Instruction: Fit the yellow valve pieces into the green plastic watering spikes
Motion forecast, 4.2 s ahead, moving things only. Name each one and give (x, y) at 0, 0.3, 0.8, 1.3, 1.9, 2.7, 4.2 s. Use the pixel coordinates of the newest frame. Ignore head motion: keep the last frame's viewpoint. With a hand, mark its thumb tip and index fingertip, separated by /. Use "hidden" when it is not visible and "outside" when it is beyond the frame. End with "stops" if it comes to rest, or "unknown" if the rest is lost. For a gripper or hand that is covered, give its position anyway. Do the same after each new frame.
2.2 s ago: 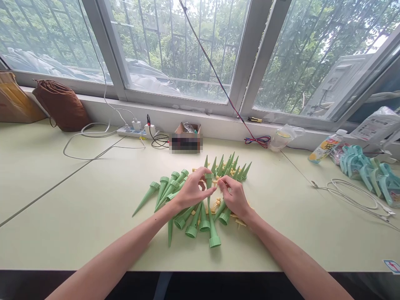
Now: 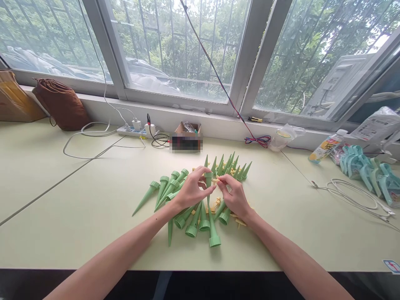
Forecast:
green plastic watering spike: (208, 185) (209, 185) (208, 186) (209, 185) (210, 185) (209, 185) (221, 182)
left hand: (215, 185)/(213, 175) (215, 187)/(214, 177) (215, 185)/(213, 175) (215, 187)/(214, 178) (215, 187)/(216, 178) (213, 175)/(210, 173) (215, 188)/(208, 193)
right hand: (219, 181)/(217, 184) (219, 181)/(219, 189) (219, 180)/(216, 182) (219, 181)/(218, 185) (220, 180)/(220, 188) (224, 176)/(220, 185) (229, 182)/(226, 181)

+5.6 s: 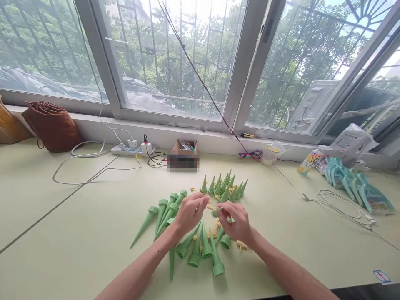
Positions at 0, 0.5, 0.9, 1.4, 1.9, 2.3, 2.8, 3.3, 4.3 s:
green plastic watering spike: (220, 213) (245, 199) (240, 197) stops
left hand: (206, 197)/(203, 212) (210, 198)/(203, 216) (213, 202)/(203, 218) (216, 206)/(204, 222) (217, 207)/(205, 222) (218, 208)/(207, 223) (217, 206)/(205, 220) (199, 189)/(200, 191) (202, 199)/(203, 200)
right hand: (220, 210)/(216, 210) (247, 190)/(247, 195) (242, 192)/(241, 195) (249, 191)/(251, 189) (240, 206)/(237, 210) (237, 206)/(232, 205) (235, 208)/(232, 210) (234, 204)/(233, 211) (232, 205)/(230, 212)

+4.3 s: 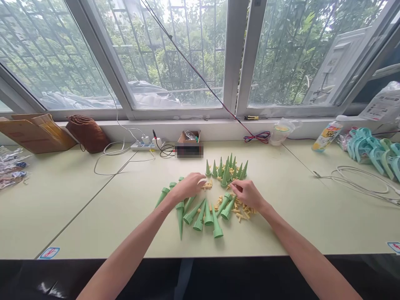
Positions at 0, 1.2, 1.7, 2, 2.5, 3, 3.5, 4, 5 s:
green plastic watering spike: (180, 183) (192, 164) (196, 176) (195, 178) (196, 178) (199, 180) (196, 178) (201, 182) (197, 180)
left hand: (205, 181)/(206, 183) (194, 160)/(193, 160) (195, 172)/(197, 170) (196, 172)/(195, 170) (196, 172)/(196, 171) (199, 176)/(201, 173) (197, 175)/(198, 171) (200, 178)/(202, 174) (196, 172)/(199, 172)
right hand: (231, 185)/(232, 192) (231, 186)/(231, 193) (231, 186)/(231, 193) (230, 187)/(230, 194) (232, 186)/(232, 192) (230, 188)/(230, 195) (210, 185)/(209, 187) (210, 188)/(210, 192) (212, 182)/(209, 183)

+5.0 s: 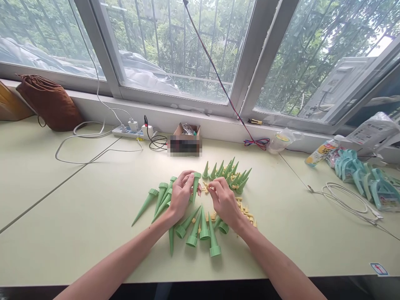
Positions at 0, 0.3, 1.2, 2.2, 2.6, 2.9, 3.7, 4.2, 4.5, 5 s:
green plastic watering spike: (196, 185) (194, 186) (197, 190) (197, 191) (199, 191) (200, 191) (200, 192) (201, 192) (203, 193) (206, 192)
left hand: (195, 174)/(198, 174) (195, 174)/(199, 174) (201, 178)/(201, 178) (202, 178)/(201, 179) (203, 180)/(204, 180) (204, 181)/(204, 180) stops

